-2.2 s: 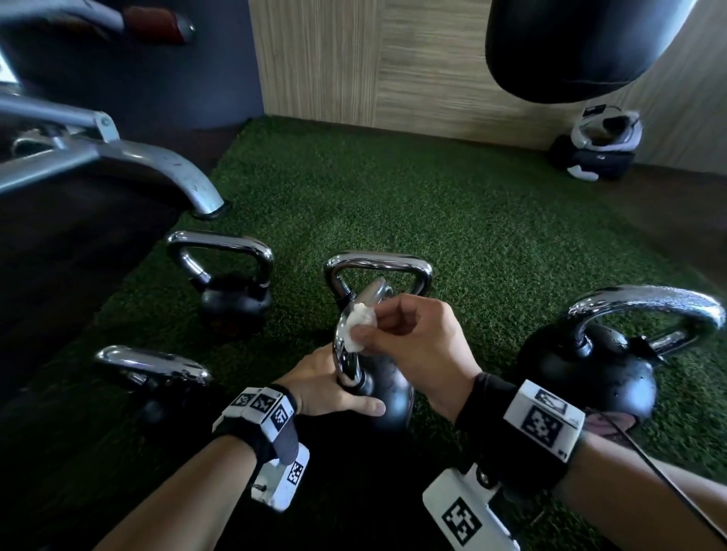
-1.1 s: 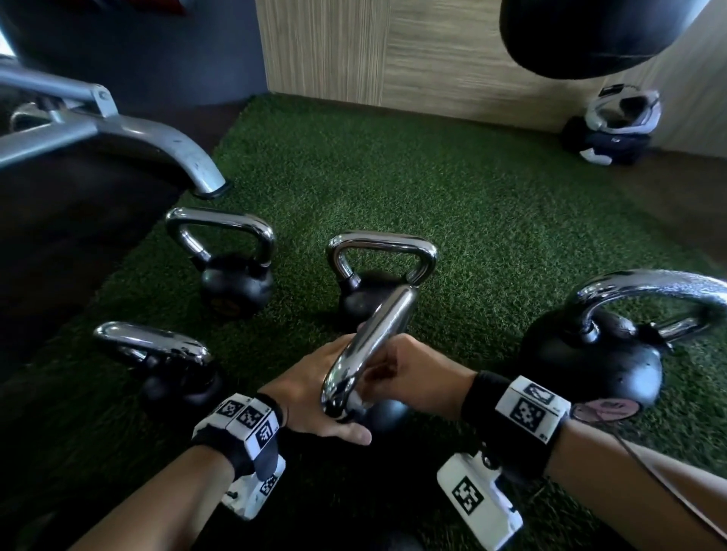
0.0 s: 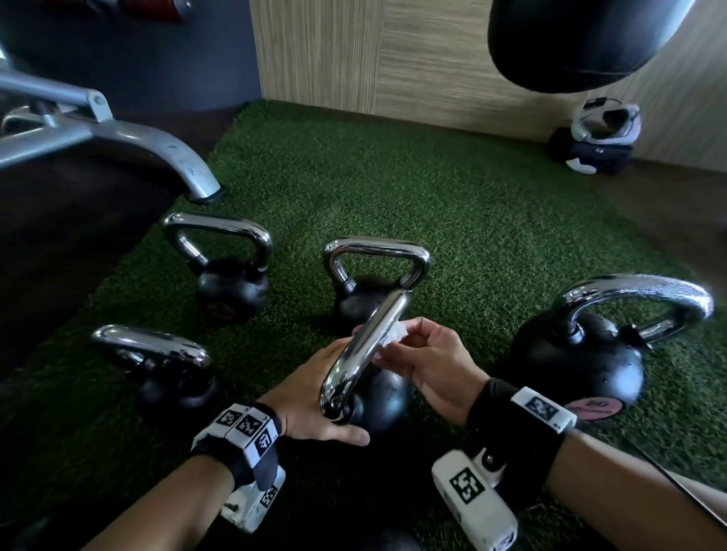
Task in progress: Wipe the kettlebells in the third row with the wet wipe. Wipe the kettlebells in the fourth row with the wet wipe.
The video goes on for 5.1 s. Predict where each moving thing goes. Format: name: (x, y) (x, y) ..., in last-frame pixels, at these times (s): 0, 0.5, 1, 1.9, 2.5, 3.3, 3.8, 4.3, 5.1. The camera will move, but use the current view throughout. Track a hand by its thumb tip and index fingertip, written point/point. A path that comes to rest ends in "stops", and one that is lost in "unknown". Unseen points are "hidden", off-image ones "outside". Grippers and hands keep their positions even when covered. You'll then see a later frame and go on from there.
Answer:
white wet wipe: (392, 334) (387, 344) (382, 352) (402, 334) (439, 358) (519, 410) outside outside outside
small black kettlebell with chrome handle: (369, 377) (369, 376) (370, 377) (369, 370) (367, 382) (361, 397) stops
left hand: (370, 439)/(374, 352) (368, 441)/(369, 352) (367, 439)/(375, 354) (361, 406)/(357, 408) (333, 392)/(332, 378) (328, 393)/(302, 412) (283, 508)/(302, 506) outside outside
right hand: (378, 352)/(386, 337) (398, 315)/(406, 322) (385, 331)/(396, 348) (376, 355)/(376, 326) (388, 380)/(420, 342) (486, 444)/(498, 411) outside outside outside

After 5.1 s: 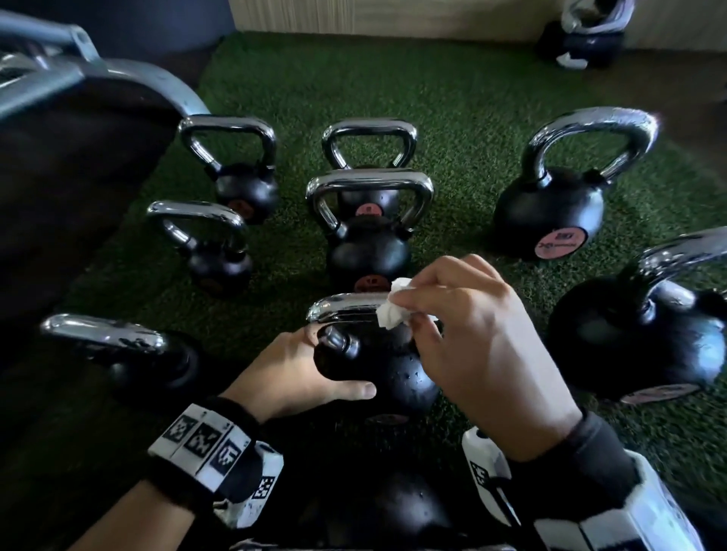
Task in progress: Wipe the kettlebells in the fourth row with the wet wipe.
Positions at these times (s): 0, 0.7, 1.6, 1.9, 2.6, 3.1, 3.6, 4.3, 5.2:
white wet wipe: (394, 304) (479, 308) (454, 258) (438, 253) (398, 303) (328, 308) (307, 338) (324, 321) (377, 263)
medium black kettlebell with chrome handle: (377, 358) (383, 356) (393, 358) (393, 358) (389, 353) (388, 353) (387, 353) (393, 351) (396, 339)
left hand: (374, 390)/(339, 338) (377, 392)/(351, 343) (376, 234)/(395, 224) (422, 262)/(441, 255) (388, 292)/(395, 277) (313, 319)/(314, 296) (300, 353)/(309, 337) (338, 330)/(335, 327) (384, 273)/(390, 262)
right hand: (426, 315)/(396, 305) (493, 322)/(481, 306) (456, 279)/(478, 240) (430, 256)/(485, 202) (417, 345)/(423, 334) (417, 358)/(421, 329) (417, 359)/(422, 331) (428, 387)/(434, 350) (420, 350)/(414, 308)

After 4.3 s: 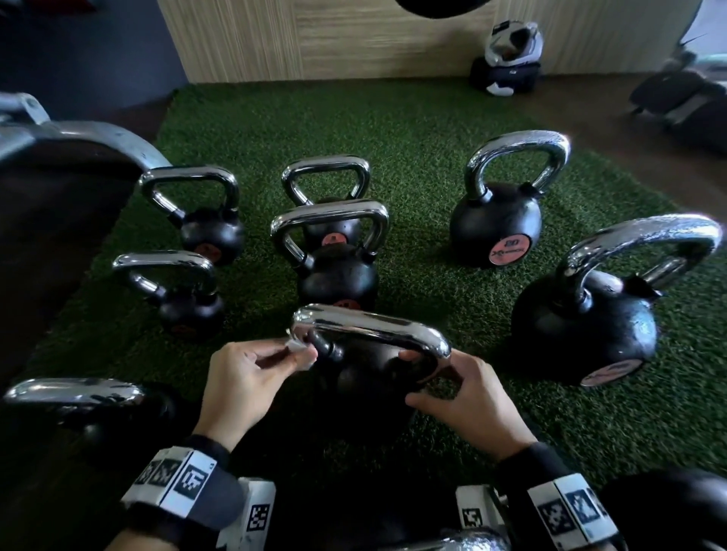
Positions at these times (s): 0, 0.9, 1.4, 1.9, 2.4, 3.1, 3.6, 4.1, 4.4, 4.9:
white wet wipe: (300, 349) (344, 287) (345, 282) (356, 319) (372, 418) (342, 352) (358, 295) (413, 296) (398, 307) (387, 290)
medium black kettlebell with chrome handle: (368, 368) (367, 355) (370, 352) (369, 356) (373, 355) (371, 361) (371, 361) (371, 359) (377, 357) (375, 352)
left hand: (314, 356)/(311, 353) (352, 296)/(356, 285) (342, 284)/(342, 273) (348, 319)/(347, 306) (372, 404)/(359, 390) (335, 353)/(330, 338) (349, 300)/(356, 298) (351, 421)/(351, 329) (412, 410)/(369, 325) (398, 425)/(386, 318)
right hand: (406, 399)/(406, 362) (392, 364)/(384, 325) (395, 363)/(385, 325) (394, 363)/(386, 328) (394, 364)/(388, 329) (403, 335)/(402, 317) (366, 324)/(372, 283) (413, 305)/(420, 291) (397, 313)/(400, 304) (382, 294)/(388, 283)

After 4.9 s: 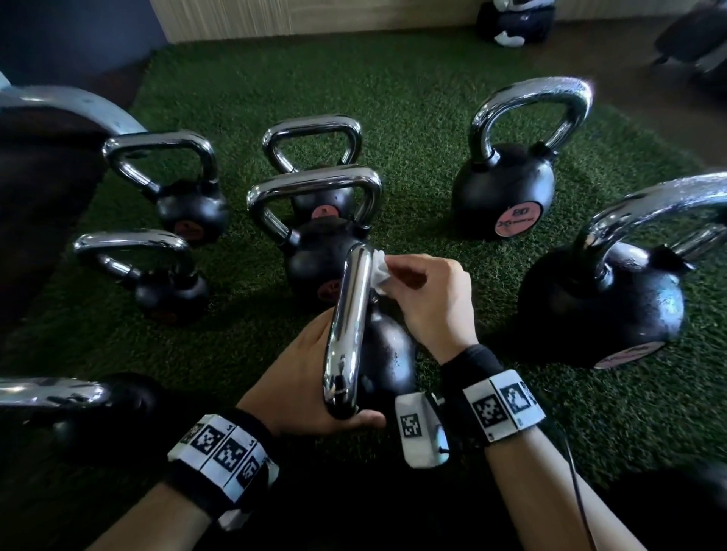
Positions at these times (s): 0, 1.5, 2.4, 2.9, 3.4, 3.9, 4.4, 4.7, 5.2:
white wet wipe: (379, 270) (354, 318) (350, 352) (348, 336) (373, 280) (377, 289) (381, 304) (389, 285) (433, 314)
medium black kettlebell with chrome handle: (363, 343) (363, 334) (356, 341) (349, 349) (354, 346) (355, 342) (353, 346) (353, 340) (361, 354)
left hand: (391, 424)/(376, 304) (375, 375)/(371, 331) (363, 414)/(399, 315) (358, 441)/(367, 332) (350, 426)/(356, 316) (355, 424)/(362, 318) (329, 399)/(348, 333) (358, 385)/(360, 306) (291, 357)/(357, 285)
right hand: (373, 275)/(381, 262) (362, 328)/(365, 318) (350, 350)/(334, 347) (342, 364)/(340, 330) (366, 297)/(381, 288) (364, 290)/(390, 290) (376, 296)/(391, 293) (375, 301)/(363, 278) (387, 335)/(404, 318)

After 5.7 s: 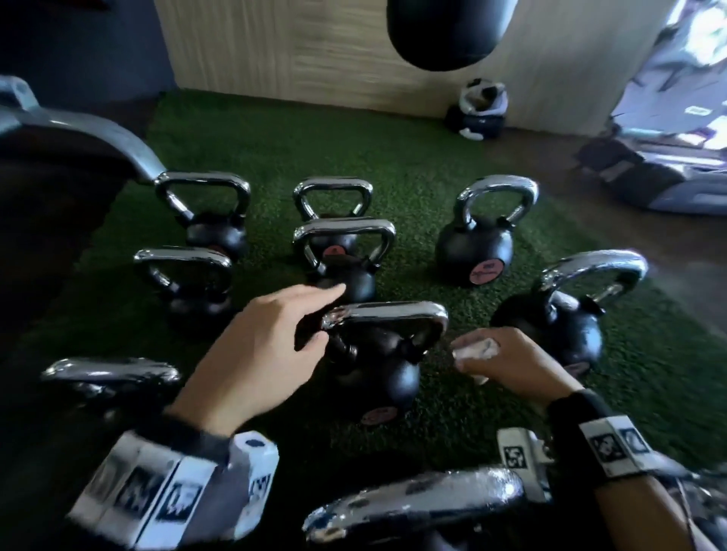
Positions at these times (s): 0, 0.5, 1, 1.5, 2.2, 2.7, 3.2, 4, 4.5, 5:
white wet wipe: (475, 354) (574, 433) (493, 505) (501, 482) (503, 525) outside outside (373, 510) outside (318, 489)
large black kettlebell with chrome handle: (409, 517) (409, 517) (390, 539) outside outside outside outside outside outside outside
left hand: (322, 331)/(350, 278) (261, 500)/(320, 455) outside/(364, 505) outside/(376, 533) outside/(355, 536) outside outside (364, 532)/(361, 490) outside (328, 509)/(314, 482)
right hand: (456, 370)/(454, 354) (558, 450)/(530, 392) (467, 502)/(457, 463) (521, 488)/(493, 459) (503, 503)/(493, 478) outside (536, 545)/(529, 504) (426, 505)/(439, 493) (429, 505)/(443, 489) outside

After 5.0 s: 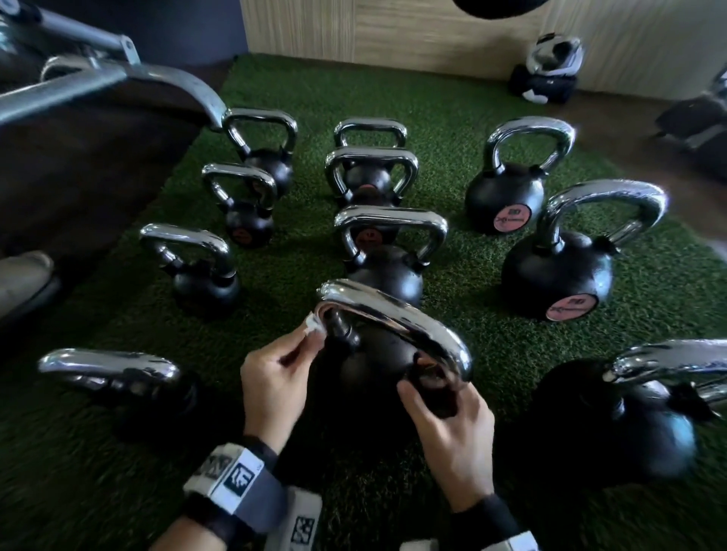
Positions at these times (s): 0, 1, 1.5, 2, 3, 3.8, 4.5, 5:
white wet wipe: (314, 326) (369, 292) (379, 276) (388, 371) (379, 362) (457, 325) (446, 333) (414, 297)
large black kettlebell with chrome handle: (384, 358) (389, 347) (391, 349) (400, 355) stops
left hand: (318, 339)/(312, 322) (365, 290)/(365, 275) (376, 290)/(374, 276) (390, 389)/(388, 369) (370, 390)/(369, 378) (347, 359)/(360, 289) (412, 409)/(403, 333) (386, 446)/(399, 327)
right hand: (400, 388)/(415, 384) (397, 348)/(395, 324) (397, 349)/(397, 328) (392, 347)/(396, 332) (443, 319)/(436, 309) (460, 338)/(461, 308) (452, 327)/(459, 323) (419, 291)/(421, 289)

